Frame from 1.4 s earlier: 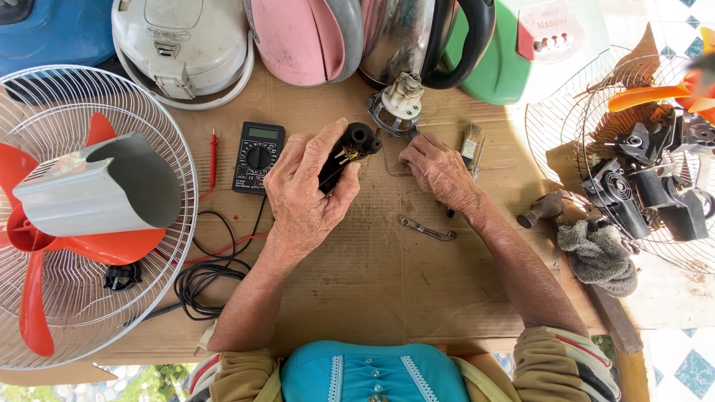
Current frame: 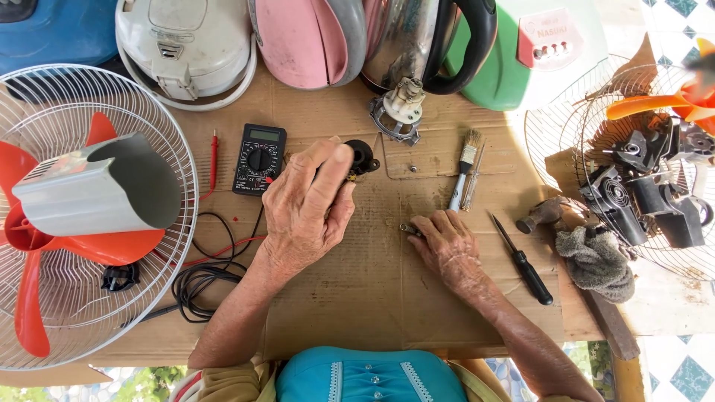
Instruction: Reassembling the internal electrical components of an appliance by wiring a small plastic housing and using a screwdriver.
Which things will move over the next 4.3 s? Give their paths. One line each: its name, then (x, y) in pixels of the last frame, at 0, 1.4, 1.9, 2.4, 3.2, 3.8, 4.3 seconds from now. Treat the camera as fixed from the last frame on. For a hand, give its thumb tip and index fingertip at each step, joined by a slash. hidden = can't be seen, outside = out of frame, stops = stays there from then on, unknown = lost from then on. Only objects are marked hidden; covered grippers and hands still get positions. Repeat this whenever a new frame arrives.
black plastic gearbox housing: (355, 160) (342, 178) (345, 179) (321, 171) (300, 162) (296, 163) (299, 171)
flat metal link arm: (409, 228) hidden hidden (311, 157) (332, 130) (345, 121) (354, 137)
left hand: (347, 182)/(353, 150) (360, 180)/(337, 154) (359, 177)/(348, 145) (334, 169)/(350, 161) (324, 157)/(324, 149) (318, 175)/(326, 155) (323, 184)/(335, 161)
right hand: (409, 233)/(414, 222) (385, 178)/(379, 167) (385, 179)/(372, 159) (365, 164)/(357, 153) (408, 126)/(399, 96) (423, 148)/(413, 137) (413, 173)/(412, 160)

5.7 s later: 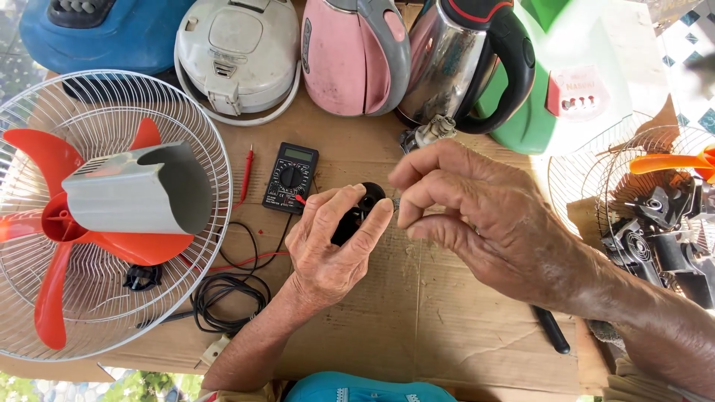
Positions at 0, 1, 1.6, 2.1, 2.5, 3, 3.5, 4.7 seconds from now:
black plastic gearbox housing: (359, 212) (348, 209) (346, 203) (327, 208) (335, 219) (338, 220) (340, 223) (343, 222)
small metal screw: (397, 203) hidden (381, 197) hidden hidden hidden hidden hidden
left hand: (368, 209)/(388, 203) (354, 212)/(376, 198) (357, 205)/(370, 195) (352, 205)/(359, 190) (368, 220)/(354, 194) (369, 218)/(357, 200) (370, 217)/(358, 202) (372, 197)/(359, 192)
right hand: (408, 224)/(405, 222) (390, 196)/(383, 205) (382, 186)/(385, 190) (385, 192)/(379, 193) (385, 197)/(380, 198) (388, 207)/(381, 204) (382, 204)/(378, 206) (365, 203)/(368, 196)

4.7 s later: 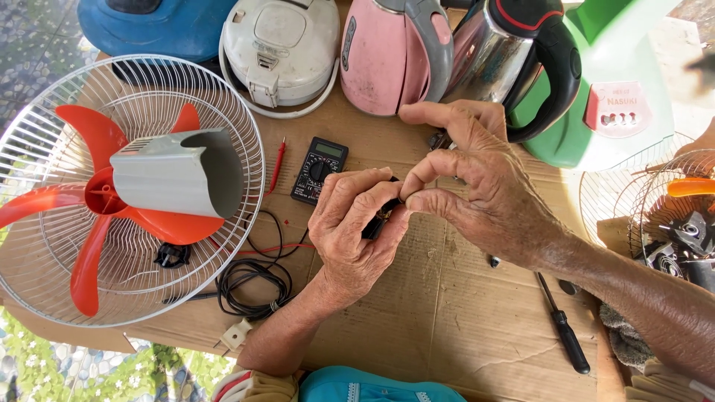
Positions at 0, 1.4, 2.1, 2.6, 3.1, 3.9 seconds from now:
right hand: (402, 200)/(406, 193) (396, 191)/(406, 185) (397, 194)/(416, 184) (403, 198)/(421, 200) (397, 199)/(418, 205) (410, 190)/(413, 193)

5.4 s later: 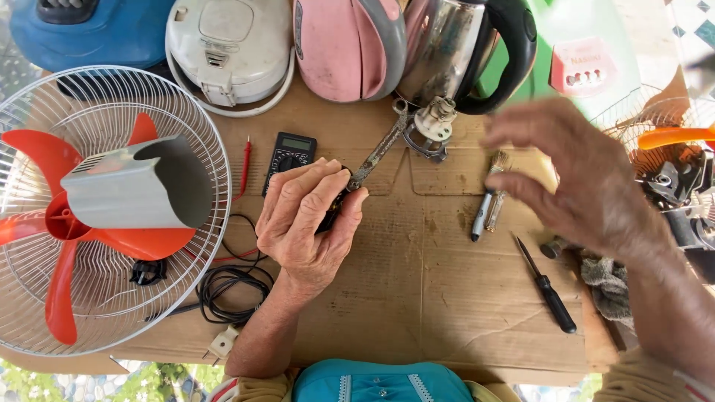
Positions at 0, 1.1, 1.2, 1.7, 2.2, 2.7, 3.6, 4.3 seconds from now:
clear-handled tester screwdriver: (496, 208) (496, 208) (496, 208) (496, 208) (500, 208) (521, 199) (465, 129) (451, 138)
black-handled screwdriver: (545, 285) (532, 260) (522, 254) (529, 295) (512, 289) stops
right hand: (488, 180)/(489, 142) (517, 260)/(535, 244) (502, 243)/(520, 233) (505, 232)/(489, 220) (498, 232)/(482, 228) (524, 206)/(526, 204) (446, 128)/(528, 62) (431, 134)/(495, 57)

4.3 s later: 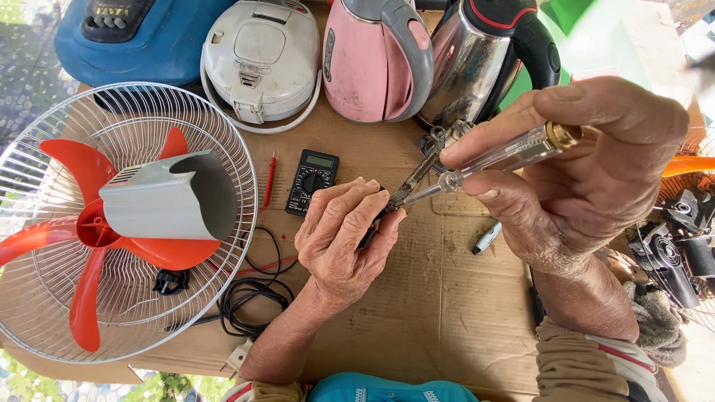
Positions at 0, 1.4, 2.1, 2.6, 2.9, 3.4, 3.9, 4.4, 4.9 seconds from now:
flat metal link arm: (419, 172) (407, 191) (412, 184) (416, 183) (406, 193) (408, 191) (405, 195) (421, 174) (418, 183)
clear-handled tester screwdriver: (497, 163) (417, 202) (431, 186) (423, 198) (446, 192) (450, 208) (436, 205) (474, 190) (464, 197)
right hand: (471, 157)/(538, 88) (414, 213)/(440, 180) (445, 187)/(456, 152) (397, 213)/(443, 171) (421, 196)/(428, 159) (412, 208)/(445, 172) (402, 215)/(442, 169) (411, 198)/(495, 150) (423, 162)/(454, 163)

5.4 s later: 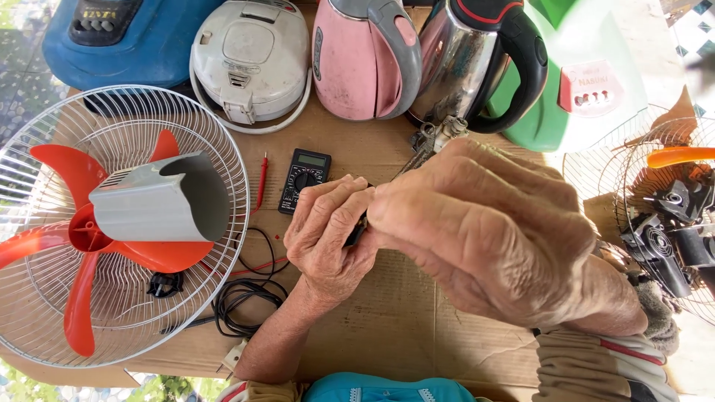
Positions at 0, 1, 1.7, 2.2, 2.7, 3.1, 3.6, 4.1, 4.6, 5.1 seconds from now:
black plastic gearbox housing: (356, 230) (368, 242) (366, 226) (357, 225) (343, 233) (350, 221) (348, 229) (355, 234) (350, 216) (347, 212)
flat metal link arm: (411, 163) hidden hidden hidden hidden hidden hidden hidden hidden (406, 181)
clear-handled tester screwdriver: hidden hidden (437, 187) (426, 212) hidden hidden hidden hidden (405, 194) hidden
left hand: (389, 225)/(370, 193) (390, 213)/(385, 200) (393, 202)/(378, 194) (389, 203)/(379, 195) (369, 216)/(366, 193) (372, 196)/(371, 189) (367, 206)/(355, 193) (381, 205)/(366, 207) (376, 195)/(368, 186) (373, 191)/(366, 179)
right hand: (376, 229)/(381, 199) (370, 209)/(376, 171) (397, 187)/(438, 144) (408, 213)/(420, 173) (366, 171)/(352, 195) (410, 232)/(371, 220) (394, 220)/(369, 208) (356, 185)/(345, 157) (403, 202)/(388, 161) (398, 208)/(414, 155)

